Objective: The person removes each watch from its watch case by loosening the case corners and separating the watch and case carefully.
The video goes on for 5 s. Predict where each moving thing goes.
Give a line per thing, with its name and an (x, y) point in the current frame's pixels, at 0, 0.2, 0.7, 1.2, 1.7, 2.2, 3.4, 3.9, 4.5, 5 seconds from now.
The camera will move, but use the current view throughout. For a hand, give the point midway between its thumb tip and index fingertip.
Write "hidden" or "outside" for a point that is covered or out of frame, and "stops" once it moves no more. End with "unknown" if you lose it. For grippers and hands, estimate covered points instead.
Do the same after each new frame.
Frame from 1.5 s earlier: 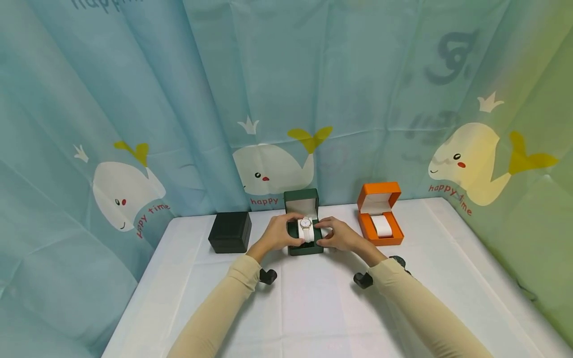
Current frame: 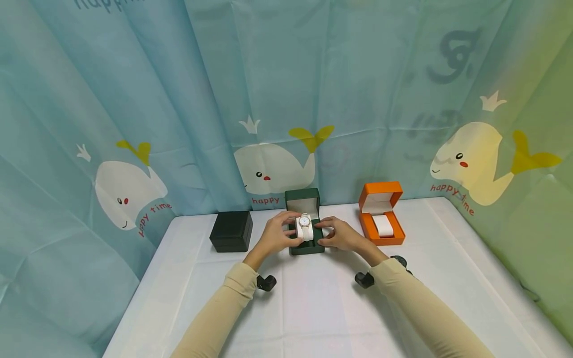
right hand: (317, 235) (317, 234) (315, 229) (315, 222) (310, 218) (305, 218) (301, 222) (305, 223) stops

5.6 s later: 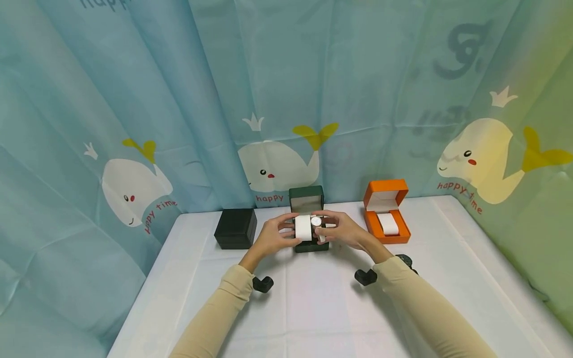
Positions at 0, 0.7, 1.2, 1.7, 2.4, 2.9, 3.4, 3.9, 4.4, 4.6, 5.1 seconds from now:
white wristwatch: (316, 222) (320, 222) (321, 223) (320, 223) (323, 221) (324, 227) (323, 236) (318, 247) (315, 254) (314, 257) (313, 265)
right hand: (313, 223) (317, 220) (319, 223) (319, 223) (322, 224) (322, 230) (321, 241) (316, 251) (313, 258) (312, 262) (310, 270)

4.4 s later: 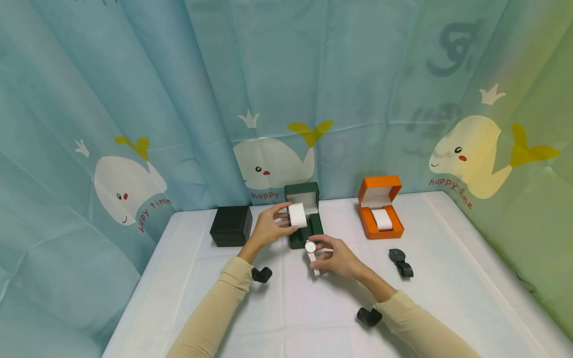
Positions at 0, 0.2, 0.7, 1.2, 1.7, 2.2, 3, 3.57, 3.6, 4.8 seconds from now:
white wristwatch: (311, 250) (310, 253) (308, 261) (311, 262) stops
left hand: (294, 216) (294, 216) (294, 216) (295, 217) (296, 216) (295, 217) (298, 217) (300, 220) (300, 220) (303, 224)
right hand: (309, 254) (308, 258) (306, 266) (307, 266) (309, 268) (310, 267) (310, 260) (312, 258) (312, 257) (315, 251)

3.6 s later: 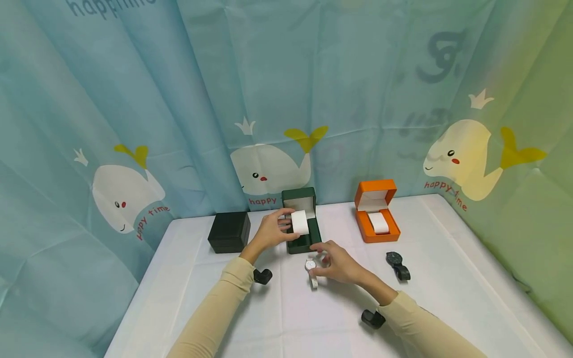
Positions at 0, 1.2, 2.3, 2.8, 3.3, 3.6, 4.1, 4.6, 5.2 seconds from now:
right hand: (310, 261) (313, 255) (317, 247) (317, 248) (316, 248) (316, 247) (316, 245) (314, 244) (312, 242)

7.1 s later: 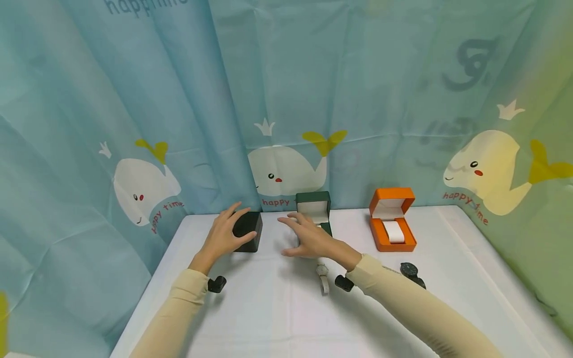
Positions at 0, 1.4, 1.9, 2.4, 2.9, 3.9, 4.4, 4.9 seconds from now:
left hand: (251, 221) (229, 231) (230, 231) (230, 233) (230, 234) stops
right hand: (279, 237) (253, 229) (247, 228) unknown

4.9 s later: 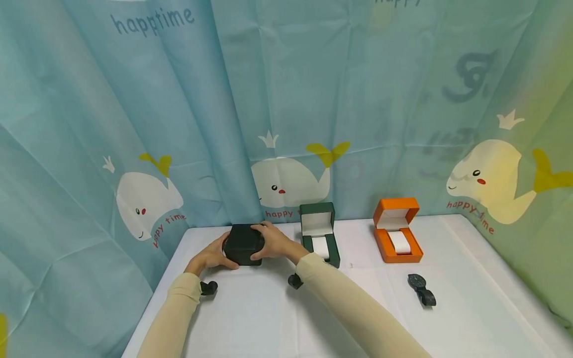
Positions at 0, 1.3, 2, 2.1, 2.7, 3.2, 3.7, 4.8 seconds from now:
right hand: (250, 243) (249, 234) (251, 224) (251, 222) (252, 218) (255, 212) (256, 208) (257, 207)

